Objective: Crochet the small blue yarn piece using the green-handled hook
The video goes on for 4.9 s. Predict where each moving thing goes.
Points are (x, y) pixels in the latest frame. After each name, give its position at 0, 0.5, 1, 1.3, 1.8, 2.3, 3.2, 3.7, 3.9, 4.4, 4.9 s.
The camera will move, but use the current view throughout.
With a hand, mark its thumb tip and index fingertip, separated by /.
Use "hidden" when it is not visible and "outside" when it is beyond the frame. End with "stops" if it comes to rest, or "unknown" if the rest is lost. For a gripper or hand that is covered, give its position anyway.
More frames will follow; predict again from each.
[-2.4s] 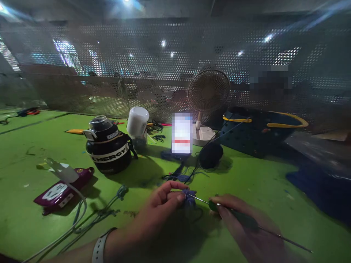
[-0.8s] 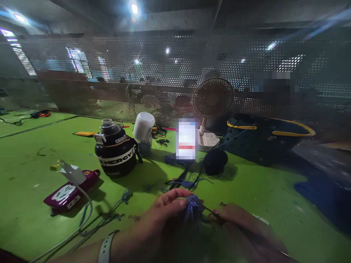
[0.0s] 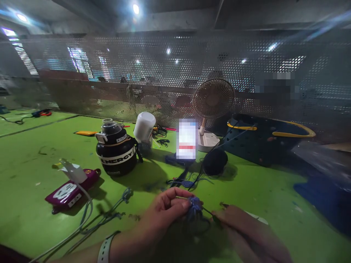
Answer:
green-handled crochet hook: (230, 227) (238, 225) (235, 235) (234, 235) (242, 227) (234, 206) (248, 225) (243, 225) (240, 226) (253, 217) (241, 226)
small blue yarn piece: (195, 205) (193, 204) (191, 205) (188, 204) (189, 209) (192, 211) (191, 209) (193, 211) (193, 214) (193, 208) (192, 203)
left hand: (191, 201)/(192, 198) (193, 200)/(192, 197) (192, 202)/(191, 198) (194, 207)/(190, 199) (194, 217)/(193, 200) (200, 224)/(197, 205) (198, 216)/(195, 205) (198, 220)/(196, 206) (199, 224)/(198, 207) (197, 214)/(194, 201) (194, 204)/(192, 195)
right hand: (225, 227)/(216, 218) (215, 224)/(212, 210) (214, 230)/(206, 221) (216, 231)/(205, 221) (216, 220)/(215, 220) (219, 209)/(218, 213) (221, 218)/(221, 220) (217, 221)/(216, 221) (218, 223)/(216, 217) (237, 203)/(233, 207) (221, 220)/(216, 208)

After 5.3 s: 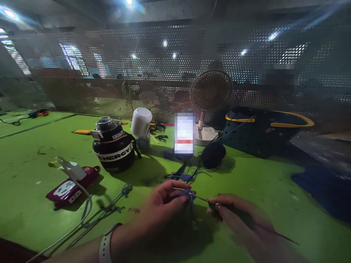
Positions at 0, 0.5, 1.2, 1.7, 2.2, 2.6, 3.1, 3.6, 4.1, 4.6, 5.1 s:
green-handled crochet hook: (237, 213) (236, 212) (233, 211) (238, 213) (229, 199) (230, 199) (232, 200) (226, 201) (225, 203) (232, 200) (235, 204)
small blue yarn piece: (189, 196) (189, 198) (187, 197) (190, 199) (193, 207) (195, 210) (193, 208) (193, 213) (197, 215) (194, 210) (194, 213)
left hand: (190, 196)/(189, 189) (190, 198)/(190, 190) (190, 199)/(190, 190) (190, 200)/(191, 192) (194, 208)/(195, 203) (194, 206)/(196, 203) (193, 205)/(196, 201) (194, 209)/(196, 206) (195, 211)/(199, 205) (194, 207)/(197, 203) (193, 207)/(197, 205)
right hand: (218, 206)/(213, 200) (221, 208)/(213, 198) (217, 207)/(210, 201) (218, 204)/(210, 201) (217, 197)/(213, 201) (217, 196)/(214, 199) (219, 197)/(214, 200) (218, 198)/(214, 200) (218, 199)/(213, 202) (221, 198)/(217, 199) (218, 201)/(214, 206)

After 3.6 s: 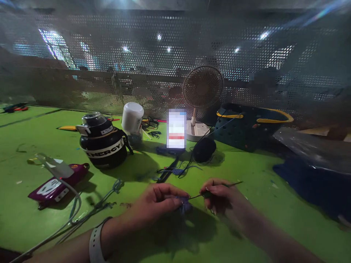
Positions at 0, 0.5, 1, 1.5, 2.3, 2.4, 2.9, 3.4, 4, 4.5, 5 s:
green-handled crochet hook: (215, 191) (214, 193) (220, 190) (223, 194) (212, 193) (211, 193) (212, 192) stops
small blue yarn piece: (184, 204) (188, 205) (185, 201) (185, 203) (184, 205) (183, 204) (182, 201) (188, 201) (186, 205) (189, 206) (191, 208)
left hand: (185, 200)/(187, 197) (186, 201)/(190, 196) (185, 198)/(188, 194) (184, 198)/(188, 196) (182, 200)/(183, 200) (185, 209)/(183, 201) (185, 209)/(190, 197) (187, 206)/(183, 198) (187, 212)/(182, 201) (186, 210)/(184, 203) (186, 209)/(183, 207)

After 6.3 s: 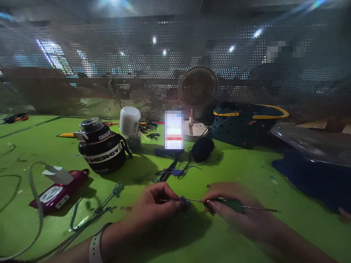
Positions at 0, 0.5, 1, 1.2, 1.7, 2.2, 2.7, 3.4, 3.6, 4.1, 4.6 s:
green-handled crochet hook: (228, 205) (228, 215) (231, 207) (230, 200) (232, 198) (229, 201) (222, 203) (215, 190) (213, 196) (201, 198) (207, 197)
small blue yarn piece: (184, 203) (185, 199) (184, 200) (185, 200) (185, 200) (186, 201) (186, 201) (186, 195) (187, 195) (187, 194) (189, 203)
left hand: (183, 204)/(176, 201) (182, 201)/(182, 190) (181, 198)/(184, 197) (181, 198)/(184, 198) (182, 199)/(184, 198) (182, 199)/(183, 199) (181, 201)/(184, 194) (183, 197)/(185, 180) (185, 199)/(184, 181) (188, 190)/(183, 201) (188, 195)/(186, 206)
right hand: (208, 202)/(203, 208) (208, 208)/(195, 208) (209, 203)/(202, 204) (211, 196)/(204, 197) (212, 195)/(206, 196) (210, 199)/(203, 200) (206, 200)/(198, 201) (198, 189)/(192, 183) (191, 192)/(187, 197) (200, 206)/(184, 201) (189, 189)/(192, 203)

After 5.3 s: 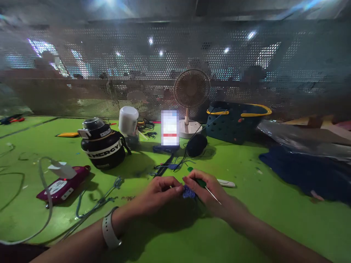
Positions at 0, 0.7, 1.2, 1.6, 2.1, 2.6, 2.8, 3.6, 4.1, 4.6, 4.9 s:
green-handled crochet hook: (200, 183) (203, 178) (210, 175) (197, 177) (206, 178) (206, 175) (210, 168) (203, 174) (208, 173) (205, 174) (205, 177)
small blue yarn piece: (188, 191) (188, 186) (189, 177) (184, 174) (186, 177) (185, 178) (187, 181) (184, 180) (184, 177) (187, 185) (189, 185)
left hand: (185, 189)/(184, 199) (181, 182)/(180, 177) (192, 179)/(185, 178) (182, 170)/(185, 175) (185, 174)/(184, 178) (183, 173)/(185, 166) (186, 178)/(188, 172) (183, 173)/(180, 173) (182, 174)/(180, 174) (185, 185)/(183, 184) (187, 182)/(184, 182)
right hand: (183, 177)/(186, 189) (188, 172)/(191, 185) (192, 173)/(191, 177) (188, 185)/(185, 183) (190, 179)/(185, 174) (189, 178)/(188, 177) (194, 169)/(193, 166) (186, 185)/(188, 176) (191, 174)/(193, 175) (192, 179)/(193, 177) (192, 184)/(192, 181)

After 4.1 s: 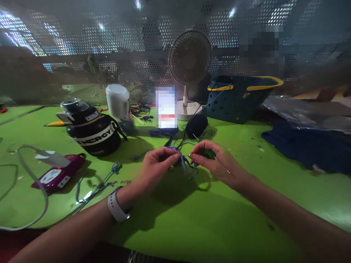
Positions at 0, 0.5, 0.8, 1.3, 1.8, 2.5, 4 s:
green-handled crochet hook: (209, 153) (206, 154) (206, 157) (209, 152) (206, 149) (203, 163) (206, 159)
small blue yarn piece: (183, 159) (186, 166) (189, 166) (185, 173) (188, 171) (185, 171) (185, 168)
left hand: (181, 155)/(178, 156) (184, 166)/(182, 166) (187, 164)/(183, 164) (188, 169)/(186, 169) (191, 174)/(185, 173) (183, 170)/(185, 167) (181, 163)/(184, 168)
right hand: (190, 155)/(193, 156) (191, 160)/(193, 158) (192, 165)/(191, 162) (192, 165)/(197, 155) (191, 156)/(196, 153) (189, 175)/(189, 167) (192, 166)/(186, 161)

